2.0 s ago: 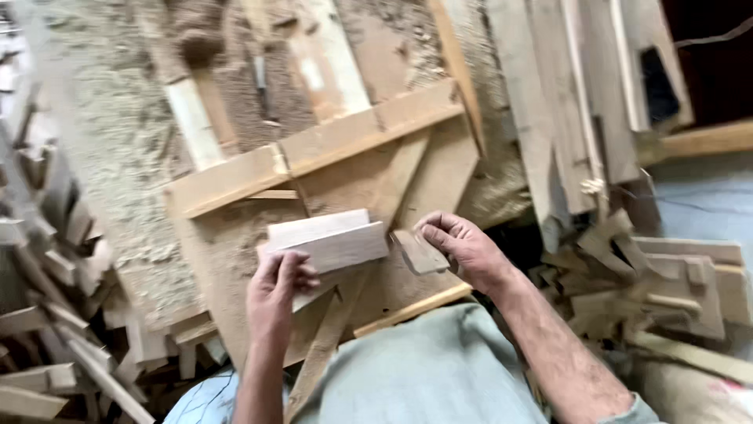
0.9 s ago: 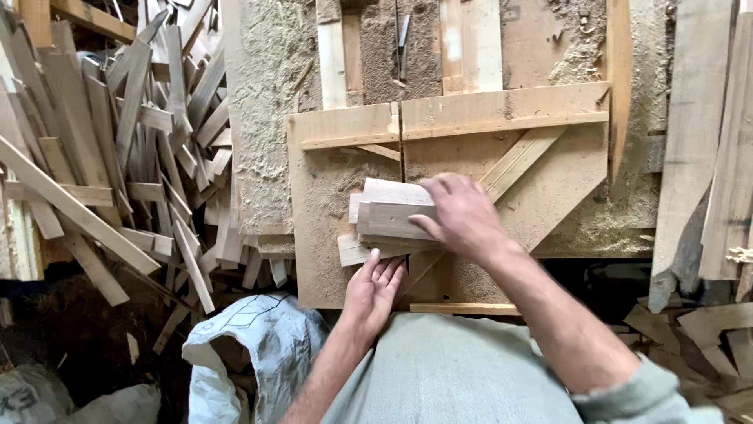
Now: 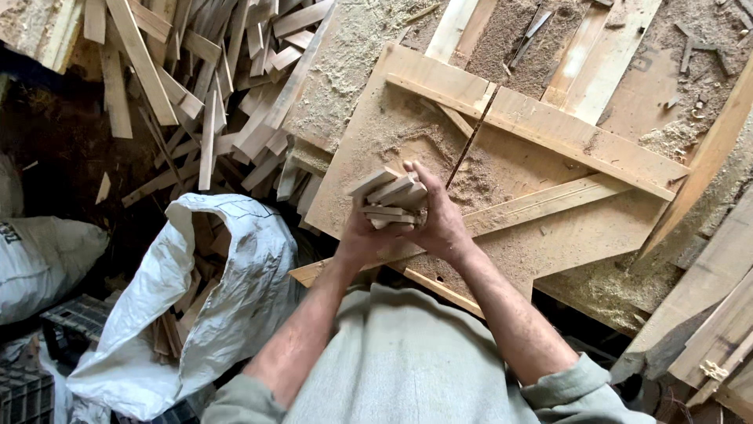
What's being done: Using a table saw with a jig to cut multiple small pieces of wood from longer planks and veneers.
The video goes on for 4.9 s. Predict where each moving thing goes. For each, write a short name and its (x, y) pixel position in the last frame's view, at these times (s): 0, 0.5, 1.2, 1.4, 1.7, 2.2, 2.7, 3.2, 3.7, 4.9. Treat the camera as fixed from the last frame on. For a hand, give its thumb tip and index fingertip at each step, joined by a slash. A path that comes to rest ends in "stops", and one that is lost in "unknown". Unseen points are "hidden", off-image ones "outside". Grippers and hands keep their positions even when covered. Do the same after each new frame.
stack of short pale wood pieces: (391, 200) (330, 200) (144, 313) (170, 314) (225, 324) (126, 332) (149, 313) (119, 294) hidden hidden
white woven sack: (194, 306) (194, 306) (194, 306) (194, 306) (191, 301) (159, 306) (179, 289) (239, 231) stops
long grained plank with pointed end: (694, 277) (694, 277) hidden hidden hidden hidden hidden hidden hidden (658, 229)
left hand: (412, 229)/(385, 178) (345, 209)/(349, 191) (128, 316)/(156, 307) (164, 317)/(183, 326) (221, 324)/(235, 323) (112, 320)/(123, 325) (140, 313)/(153, 321) (151, 280)/(161, 280) (296, 265)/(303, 290) (716, 217)/(724, 242)
right hand: (396, 231)/(416, 160) (345, 237)/(365, 185) (242, 323)/(239, 297) (252, 321)/(256, 299) (261, 312)/(267, 292) (281, 309)/(286, 291) (281, 308)/(287, 290) (304, 303)/(312, 287) (443, 334)/(451, 320) (507, 333)/(495, 318)

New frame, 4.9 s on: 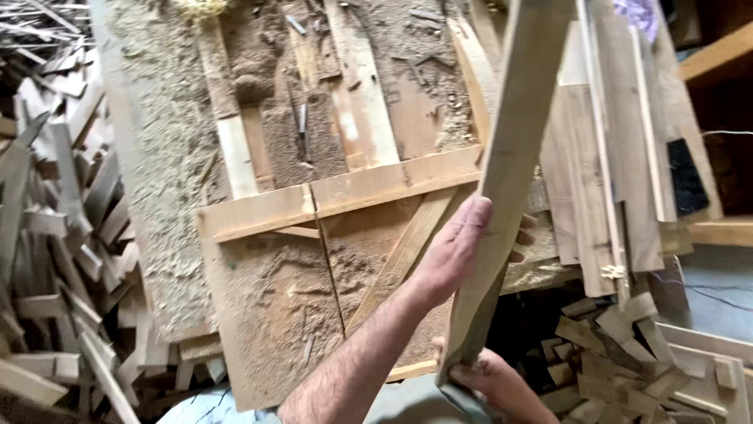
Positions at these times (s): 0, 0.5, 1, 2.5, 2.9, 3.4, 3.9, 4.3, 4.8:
wooden crosscut sled jig: (353, 271) (353, 271) (353, 271) (371, 257) (357, 201) (365, 251) (360, 263) stops
long grained plank with pointed end: (508, 165) (350, 288) (151, 279) (152, 224) (140, 163) (151, 218) (149, 232) (150, 230) (240, 214)
tiny wood trimmings: hidden hidden hidden hidden hidden hidden (361, 162) (371, 138) hidden
left hand: (483, 207)/(510, 208) (313, 338)/(299, 276) (231, 269)/(224, 232) (285, 228)/(285, 193) (273, 175)/(276, 141) (285, 220)/(286, 182) (286, 235)/(288, 198) (290, 231)/(288, 197) (374, 205)/(373, 181)
right hand: (465, 349)/(449, 340) (510, 236)/(503, 227) (335, 214)/(343, 204) (371, 202)/(370, 192) (364, 145)/(362, 135) (359, 187)/(362, 181) (347, 179)/(356, 164) (359, 146)/(365, 135) (461, 181)/(464, 167)

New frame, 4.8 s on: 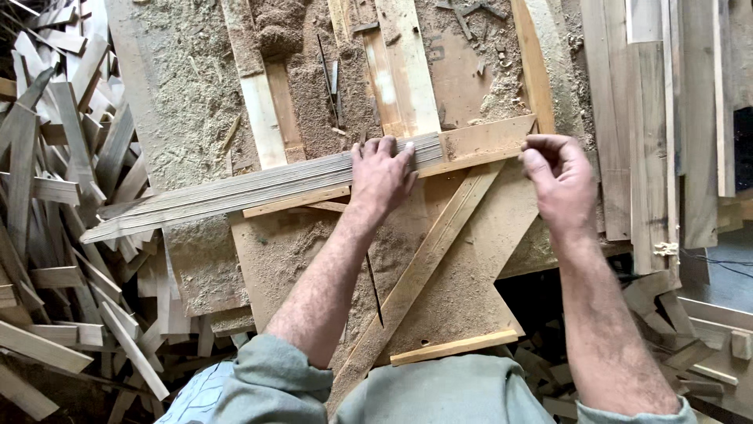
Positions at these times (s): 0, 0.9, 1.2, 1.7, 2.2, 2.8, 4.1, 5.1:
wooden crosscut sled jig: (398, 241) (389, 199) (383, 163) (401, 241) stops
long grained plank with pointed end: (268, 188) (258, 143) (248, 106) (224, 196) (309, 186) (324, 181) (292, 222) (602, 213)
short grained wood piece: hidden hidden hidden (384, 155) (346, 299) (346, 299) (346, 299) (339, 296)
left hand: (410, 178)/(410, 152) (304, 171)/(298, 131) (296, 134)/(293, 96) (304, 207)/(307, 172) (391, 187)/(392, 165) (323, 216)/(317, 172) (305, 232)/(304, 232) (433, 313)/(437, 306)
right hand: (527, 154)/(532, 139) (402, 139)/(382, 101) (398, 101)/(377, 64) (407, 154)/(404, 137) (431, 263)/(433, 253) (412, 179)/(395, 142) (396, 257)/(394, 222) (706, 289)/(677, 282)

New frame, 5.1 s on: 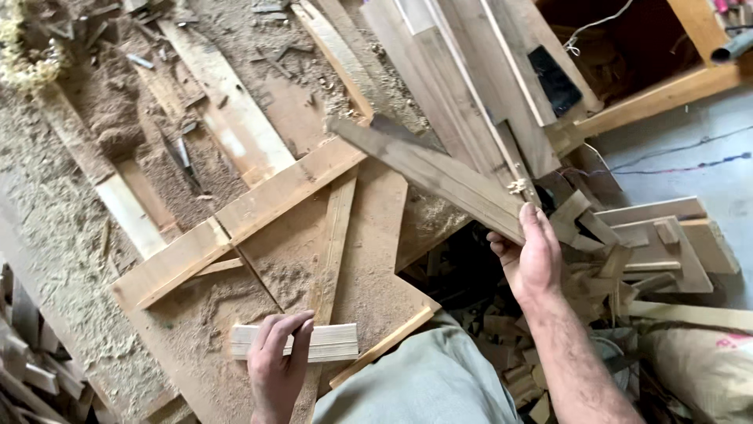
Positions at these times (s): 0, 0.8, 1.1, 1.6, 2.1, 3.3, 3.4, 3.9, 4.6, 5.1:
wooden crosscut sled jig: (294, 277) (294, 277) (294, 277) (294, 277) (294, 277) (301, 268) (298, 268) (281, 252) (255, 223) (284, 280)
short grained wood piece: (245, 343) (245, 344) (241, 343) (244, 343) (298, 335) stops
short grained wood piece: (308, 343) (303, 345) (299, 346) (288, 344) (323, 337) stops
dark streaked plank: hidden (484, 61) (466, 51) (444, 37) (167, 336) (123, 285) (123, 284) (113, 266) (98, 233) (126, 293)
left hand: (306, 323)/(307, 315) (339, 340)/(343, 328) (354, 329)/(358, 321) (348, 320)/(350, 311) (245, 317)/(236, 291) (206, 278)/(186, 243) (206, 277)/(185, 242) (190, 258)/(176, 225) (176, 230)/(159, 189) (182, 293)/(169, 263)
right hand: (522, 204)/(508, 207) (507, 132)/(516, 119) (473, 122)/(489, 102) (497, 134)/(500, 124) (256, 265)/(251, 257) (294, 210)/(284, 201) (291, 210)/(282, 201) (281, 194)/(273, 185) (258, 161)/(258, 154) (225, 225)/(219, 215)

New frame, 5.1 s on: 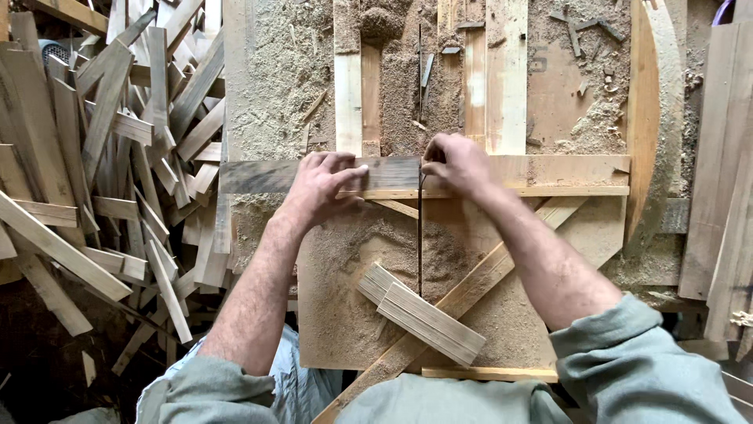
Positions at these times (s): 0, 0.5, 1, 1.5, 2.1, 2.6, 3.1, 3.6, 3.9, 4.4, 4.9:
wooden crosscut sled jig: (455, 253) (455, 253) (455, 253) (455, 188) (457, 196) (454, 252) (454, 252) (454, 251) (456, 210) (458, 168) (455, 249)
dark streaked plank: (320, 175) (406, 172) (416, 171) (417, 106) (380, 110) (418, 168) (479, 167) (465, 168) (467, 121) (471, 73) (480, 160)
short brown wood piece: hidden hidden hidden hidden (469, 106) (437, 301) stops
left hand: (357, 204)/(366, 172) (453, 195)/(457, 168) (416, 214)/(422, 168) (358, 142)/(367, 105) (360, 143)/(368, 116) (413, 190)/(417, 174) (449, 197)/(460, 169) (361, 195)/(358, 182) (363, 156)/(360, 147) (369, 104)/(357, 102) (380, 169)/(374, 176)
right hand: (429, 168)/(430, 156) (619, 126)/(618, 114) (473, 193)/(466, 151) (475, 125)/(465, 91) (470, 121)/(475, 92) (455, 290)/(457, 280) (474, 204)/(475, 160) (476, 191)/(469, 154) (480, 145)/(471, 111) (485, 101)/(473, 59) (489, 160)/(490, 151)

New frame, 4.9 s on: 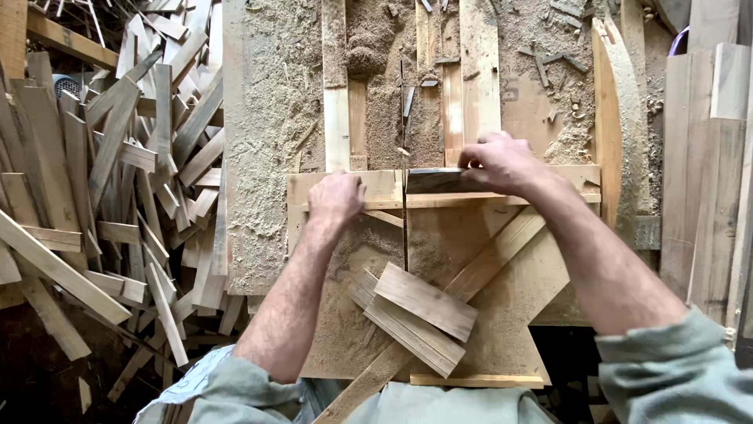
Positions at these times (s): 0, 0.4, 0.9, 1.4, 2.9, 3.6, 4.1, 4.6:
short grained wood piece: (365, 290) (374, 296) (385, 305) (391, 334) hidden hidden hidden hidden
short grained wood piece: (415, 337) (415, 337) (395, 323) (372, 352) hidden hidden hidden hidden
dark streaked plank: (456, 180) (456, 295) (389, 307) (372, 327) hidden hidden hidden hidden
short brown wood piece: (426, 302) (426, 302) (393, 319) (364, 351) hidden hidden hidden hidden
long pale plank: (743, 213) (743, 213) (743, 213) (743, 213) (743, 213) outside (695, 218) (575, 314)
left hand: (365, 190)/(360, 196) (381, 241)/(380, 246) (395, 306)/(380, 311) (382, 355)/(347, 331) (343, 361)/(347, 347) (442, 341)/(446, 324) (712, 278)/(674, 241) (403, 347)/(413, 286)
right hand: (465, 180)/(466, 172) (474, 293)/(471, 276) (406, 325)/(408, 294) (380, 354)/(360, 322) (622, 380)/(629, 356) outside (530, 401)/(539, 391) (723, 313)/(665, 287)

